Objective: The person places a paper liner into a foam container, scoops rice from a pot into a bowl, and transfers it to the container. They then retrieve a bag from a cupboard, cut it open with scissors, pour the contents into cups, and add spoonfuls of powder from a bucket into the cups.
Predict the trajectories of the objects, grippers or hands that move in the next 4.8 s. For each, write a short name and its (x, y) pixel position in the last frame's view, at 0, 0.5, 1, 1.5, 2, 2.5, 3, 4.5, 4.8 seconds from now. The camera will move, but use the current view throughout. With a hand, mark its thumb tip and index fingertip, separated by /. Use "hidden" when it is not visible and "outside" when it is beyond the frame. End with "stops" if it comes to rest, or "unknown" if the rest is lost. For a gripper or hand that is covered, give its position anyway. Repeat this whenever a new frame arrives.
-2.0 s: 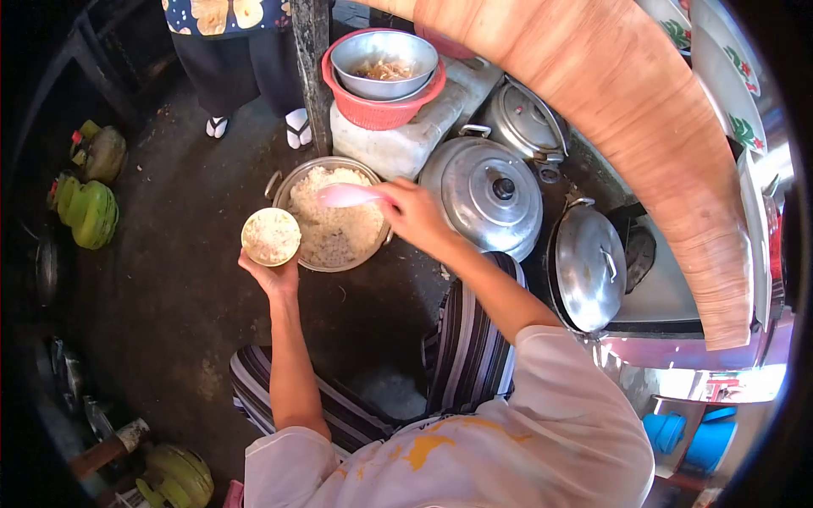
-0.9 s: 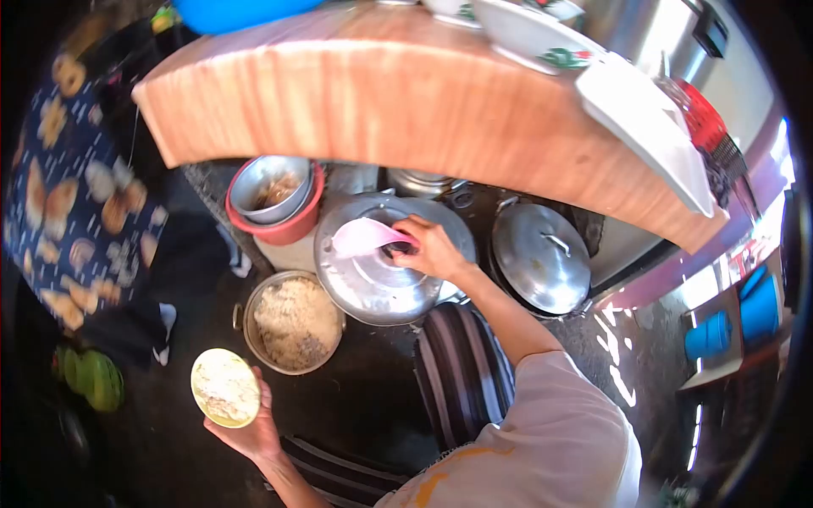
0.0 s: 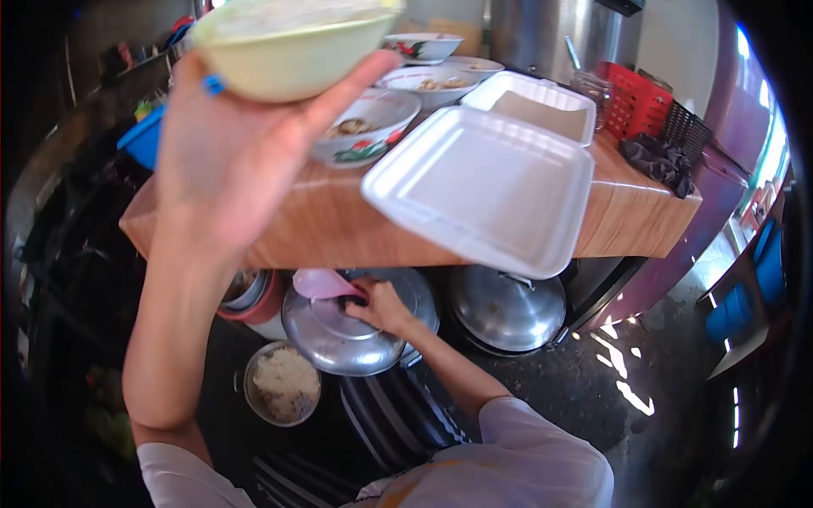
small pale yellow bowl: (295, 46) (541, 67) (546, 115) (362, 296) (266, 389) (264, 398) (263, 409) hidden hidden
pink rice scoop: (325, 284) (326, 281) (326, 277) (327, 274) (272, 336) (227, 376) (265, 392) hidden hidden
metal pot lid with black knob: (346, 323) (349, 311) (360, 314) (352, 316) (307, 360) (258, 402) (228, 407) (284, 382) (284, 382)
left hand: (228, 25)/(328, 15) (561, 47)/(550, 49) (567, 124)/(549, 91) unknown
right hand: (348, 307)/(353, 285) (366, 288)/(369, 261) (371, 289)/(373, 265) (354, 294)/(355, 271) (294, 346)/(291, 331) (248, 382)/(245, 367) (238, 381)/(227, 369) (318, 464)/(297, 442) (604, 331)/(595, 334)

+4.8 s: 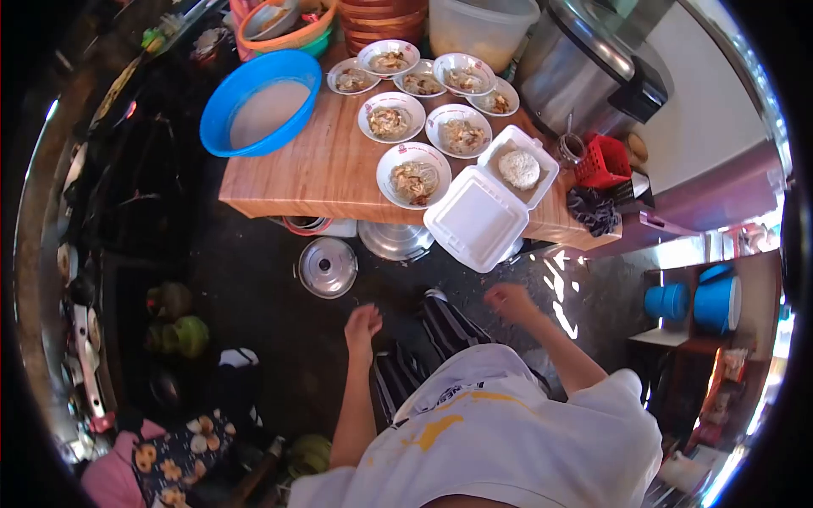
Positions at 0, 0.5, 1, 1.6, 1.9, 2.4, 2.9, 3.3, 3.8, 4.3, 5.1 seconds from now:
left hand: (367, 310)/(371, 307) (399, 196)/(391, 191) (440, 246)/(448, 249) (453, 272)/(457, 274) (443, 296)/(446, 296) (512, 350)/(507, 355) (573, 338)/(570, 339) (579, 450)/(576, 452) (581, 444)/(579, 443) (575, 442)/(573, 441) (589, 439)/(589, 439)
right hand: (490, 297)/(489, 295) (536, 184)/(531, 189) (538, 200)/(534, 200) (562, 211)/(561, 212) (571, 206)/(574, 212) (560, 207)/(555, 207) unknown

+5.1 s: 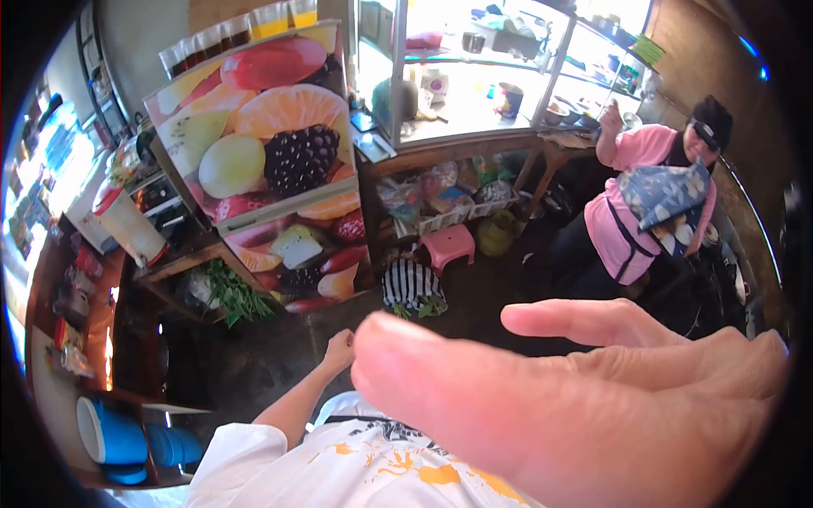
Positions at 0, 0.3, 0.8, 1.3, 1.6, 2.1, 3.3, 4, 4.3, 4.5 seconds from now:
left hand: (362, 341)/(355, 340) (349, 351)/(349, 352) (318, 358)/(317, 359) (214, 359)/(216, 363) (201, 371)/(205, 374) (170, 364)/(170, 365) (117, 375)/(103, 378) (114, 379)/(102, 382) (114, 377)/(102, 380) (113, 366)/(103, 375)
right hand: (499, 413)/(506, 338) (498, 446)/(515, 363) (360, 386)/(381, 239) (199, 205)/(211, 245) (307, 316)/(309, 316) (206, 295)/(210, 298) (128, 296)/(123, 292) (254, 352)/(257, 348) (252, 354)/(256, 350) (248, 356)/(253, 353)

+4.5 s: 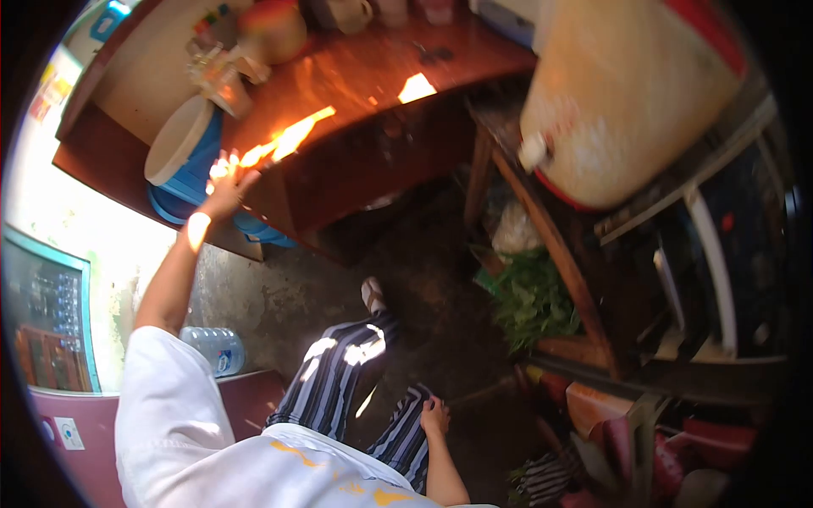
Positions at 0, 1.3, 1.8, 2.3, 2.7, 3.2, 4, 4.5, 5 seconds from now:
stack of clear plastic cups: (220, 81) (218, 81) (224, 79) (227, 73) (223, 65) stops
left hand: (257, 174)/(234, 152) (222, 77)/(198, 72) (231, 65)/(210, 63) (236, 58)/(219, 57) (242, 57)/(222, 53) (167, 180)/(161, 185) (67, 371)/(75, 353) (87, 309)/(82, 304) (70, 257)/(81, 244)
right hand: (424, 402)/(434, 398) (214, 42)/(226, 48) (282, 1)/(287, 10) (277, 1)/(284, 14) (214, 36)/(226, 44) (173, 33)/(186, 49) (119, 358)/(134, 365) (83, 298)/(92, 329) (60, 251)/(63, 260)

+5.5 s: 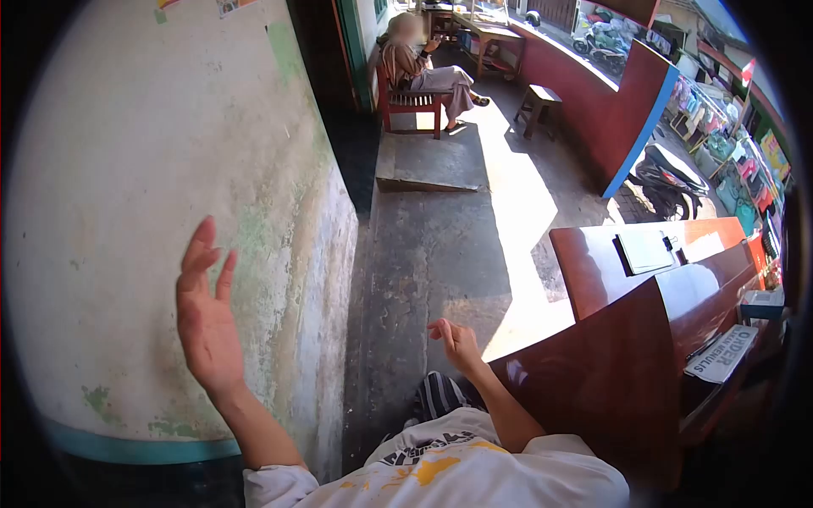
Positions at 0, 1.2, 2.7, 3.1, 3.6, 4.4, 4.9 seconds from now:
left hand: (190, 311)/(212, 249) outside (154, 53)/(154, 50) (122, 82)/(122, 79) (91, 121)/(90, 118) (69, 159)/(69, 157) (64, 169)/(64, 168)
right hand: (443, 320)/(433, 327) (424, 141)/(426, 151) (209, 115)/(211, 117) (151, 138)/(153, 140) (157, 152)/(159, 152) (107, 185)/(108, 186) (109, 185)/(110, 185)

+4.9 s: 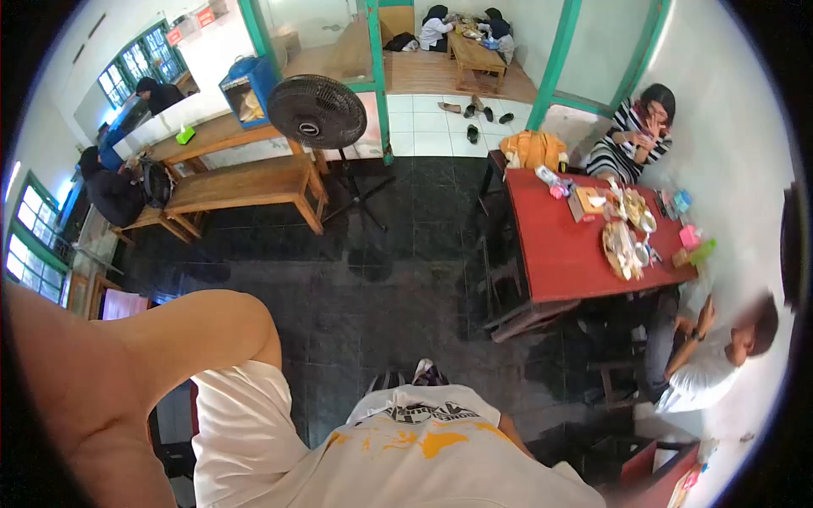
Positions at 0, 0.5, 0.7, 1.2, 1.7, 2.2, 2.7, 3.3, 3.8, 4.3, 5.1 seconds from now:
right hand: (487, 416)/(487, 417) (444, 143)/(442, 149) (464, 124)/(462, 129) (449, 45)/(449, 49) (433, 58)/(434, 61) (365, 33)/(366, 34) (301, 41)/(303, 44) (244, 59)/(247, 61) (168, 83)/(168, 85) (149, 91)/(150, 92) (176, 100)/(175, 102)

